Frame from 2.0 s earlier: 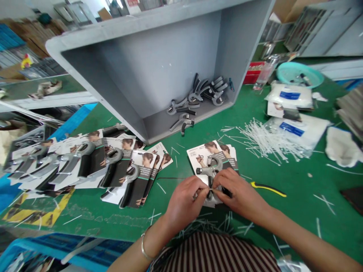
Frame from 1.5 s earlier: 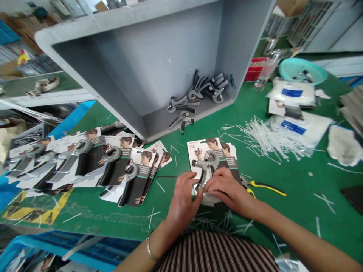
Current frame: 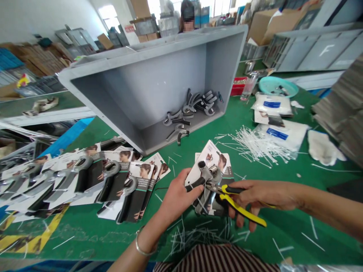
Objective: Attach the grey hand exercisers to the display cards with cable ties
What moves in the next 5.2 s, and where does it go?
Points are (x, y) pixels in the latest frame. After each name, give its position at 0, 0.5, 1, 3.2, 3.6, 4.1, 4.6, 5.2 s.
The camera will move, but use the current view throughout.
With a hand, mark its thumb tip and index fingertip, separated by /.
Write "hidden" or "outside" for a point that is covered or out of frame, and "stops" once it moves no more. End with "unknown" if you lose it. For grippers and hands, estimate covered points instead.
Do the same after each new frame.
yellow and black cutting pliers: (234, 198) (225, 194) (219, 208) (263, 191) stops
grey hand exerciser: (209, 181) (208, 180) (205, 173) hidden (82, 170) stops
printed display card: (209, 176) (207, 175) (203, 174) hidden (82, 173) stops
printed display card: (225, 168) (225, 168) (225, 168) (225, 168) (210, 178) (190, 180) (184, 184) (190, 182)
white cable tie: hidden hidden hidden hidden (230, 140) (211, 150) (203, 172) (201, 177)
left hand: (201, 186)/(198, 173) (197, 179)/(195, 173) (193, 172)/(191, 170) unknown
right hand: (237, 206)/(221, 199) (219, 197)/(226, 205) (229, 212)/(222, 209) (243, 159)/(241, 158) (229, 143)/(230, 142) (209, 152)/(210, 154) (197, 173)/(195, 172) (195, 178)/(193, 179)

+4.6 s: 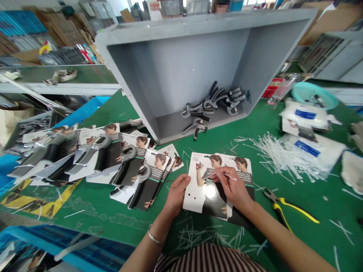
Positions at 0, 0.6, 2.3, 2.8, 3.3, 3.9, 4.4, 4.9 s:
printed display card: (206, 184) (213, 184) (219, 188) (220, 188) (223, 191) (237, 189) (243, 188) (248, 196)
white cable tie: (226, 175) (222, 181) (223, 178) (223, 178) (218, 186) (231, 187) (235, 187) (239, 187)
white cable tie: hidden hidden hidden hidden hidden (265, 159) (260, 153) (238, 175)
left hand: (190, 177)/(192, 178) (201, 182)/(200, 175) (204, 190)/(208, 192) (205, 189)/(205, 191) unknown
right hand: (219, 175)/(217, 174) (216, 180)/(213, 181) (218, 178)/(215, 179) (222, 179)/(215, 179) (215, 185)/(213, 187) (267, 162)/(265, 162) (262, 151)/(259, 153) (239, 179)/(239, 182)

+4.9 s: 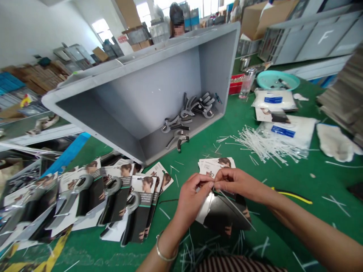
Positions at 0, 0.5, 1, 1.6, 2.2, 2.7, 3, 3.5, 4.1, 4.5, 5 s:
printed display card: (220, 204) (215, 198) (221, 193) (233, 231) (236, 227) (235, 227) (230, 226) (225, 232) (228, 237) (216, 191) (218, 195)
white cable tie: (215, 181) (234, 168) (228, 203) (217, 204) (217, 189) (211, 189) (207, 196) (206, 212) (201, 211) (204, 209) (208, 214)
left hand: (212, 183)/(215, 181) (192, 204)/(190, 199) (195, 193)/(197, 188) (205, 207)/(208, 204) (203, 216)/(206, 222) (201, 204)/(205, 202) (203, 207)/(204, 204) (190, 202)/(193, 194) (200, 203)/(202, 201) (201, 205)/(195, 194) (204, 214)/(201, 201)
right hand: (215, 186)/(218, 188) (227, 181)/(229, 183) (217, 189)/(212, 188) (211, 207)/(210, 208) (211, 193)/(212, 193) (207, 194)/(208, 194) (209, 196)/(205, 195) (205, 211)/(206, 207) (210, 205)/(211, 206) (221, 157)/(217, 157) (178, 140)/(174, 139)

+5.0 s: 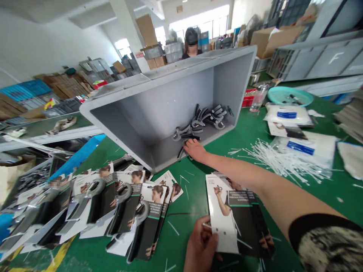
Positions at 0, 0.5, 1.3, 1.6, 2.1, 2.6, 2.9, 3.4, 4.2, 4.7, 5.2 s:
printed display card: (233, 213) (238, 217) (238, 217) (238, 217) (239, 220) (239, 221) (239, 221) (239, 221) (231, 208) (229, 212) (230, 213)
grey hand exerciser: (185, 148) (198, 150) (259, 225) (251, 223) (248, 219) (249, 216) (250, 216) (250, 215) (248, 207) (245, 222) (238, 222)
white cable tie: (227, 235) (244, 243) hidden hidden hidden hidden hidden hidden hidden hidden hidden
left hand: (219, 234)/(213, 218) (186, 203)/(185, 188) (237, 201)/(234, 185) (233, 209)/(235, 201) (240, 209)/(242, 210) (238, 208)/(241, 209) (238, 208)/(241, 207) (239, 209)/(242, 209) (245, 219)/(248, 222) (254, 251)/(243, 230) (244, 257)/(234, 239)
right hand: (189, 150)/(185, 148) (196, 159)/(193, 155) (267, 213)/(255, 206) (262, 234)/(255, 220) (244, 214)/(242, 216) (242, 216)/(242, 221) (244, 219)/(245, 224) (242, 216)/(245, 222) (244, 206)/(237, 200) (252, 223)/(244, 220) (249, 243)/(247, 244)

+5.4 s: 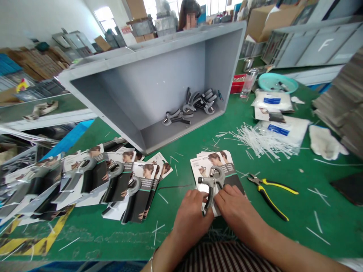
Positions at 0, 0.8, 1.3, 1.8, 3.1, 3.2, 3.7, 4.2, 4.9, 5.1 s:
white cable tie: hidden (209, 195) (210, 197) (211, 197) (210, 196) (209, 196) (219, 200) (226, 194) (233, 196) (230, 194)
left hand: (209, 206)/(211, 200) (207, 198)/(209, 199) (208, 198)/(211, 200) (211, 200)/(212, 202) (208, 198)/(209, 197) (209, 199)/(210, 199) (217, 202)/(217, 204) (221, 200)/(226, 197) (224, 199)/(227, 193) (228, 198)/(226, 193)
right hand: (220, 202)/(218, 207) (212, 196)/(211, 197) (214, 199)/(214, 202) (214, 200)/(212, 198) (213, 200)/(211, 200) (213, 198)/(213, 201) (224, 200)/(220, 199) (232, 197)/(229, 198) (243, 194)/(241, 197) (241, 198)/(238, 200)

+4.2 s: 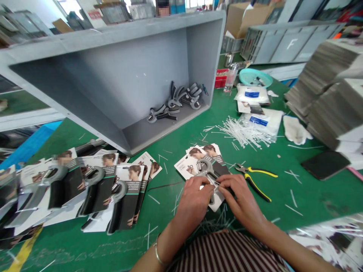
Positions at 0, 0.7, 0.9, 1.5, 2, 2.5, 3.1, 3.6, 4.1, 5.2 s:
yellow and black cutting pliers: (252, 175) (252, 175) (252, 175) (252, 175) (250, 175) (267, 187) (220, 238) (232, 191) (227, 176) (231, 182)
printed display card: (203, 177) (205, 176) (205, 177) (206, 176) (208, 178) (209, 180) stops
white cable tie: (217, 186) (224, 187) (220, 186) (225, 186) hidden hidden hidden hidden hidden hidden
left hand: (213, 192)/(217, 188) (215, 191)/(218, 185) (219, 189)/(217, 185) (218, 188)/(219, 186) (193, 189)/(195, 182) (195, 186)/(196, 182) (196, 185)/(197, 182) (197, 186)/(197, 183) (198, 184)/(199, 181) (201, 184)/(200, 182)
right hand: (222, 188)/(220, 189) (232, 184)/(231, 187) (231, 187)/(228, 190) (236, 187)/(233, 190) (247, 182)/(251, 167) (267, 174)/(248, 172) (239, 270)/(211, 243) (235, 194)/(230, 199) (227, 184)/(228, 191) (239, 188)/(234, 185)

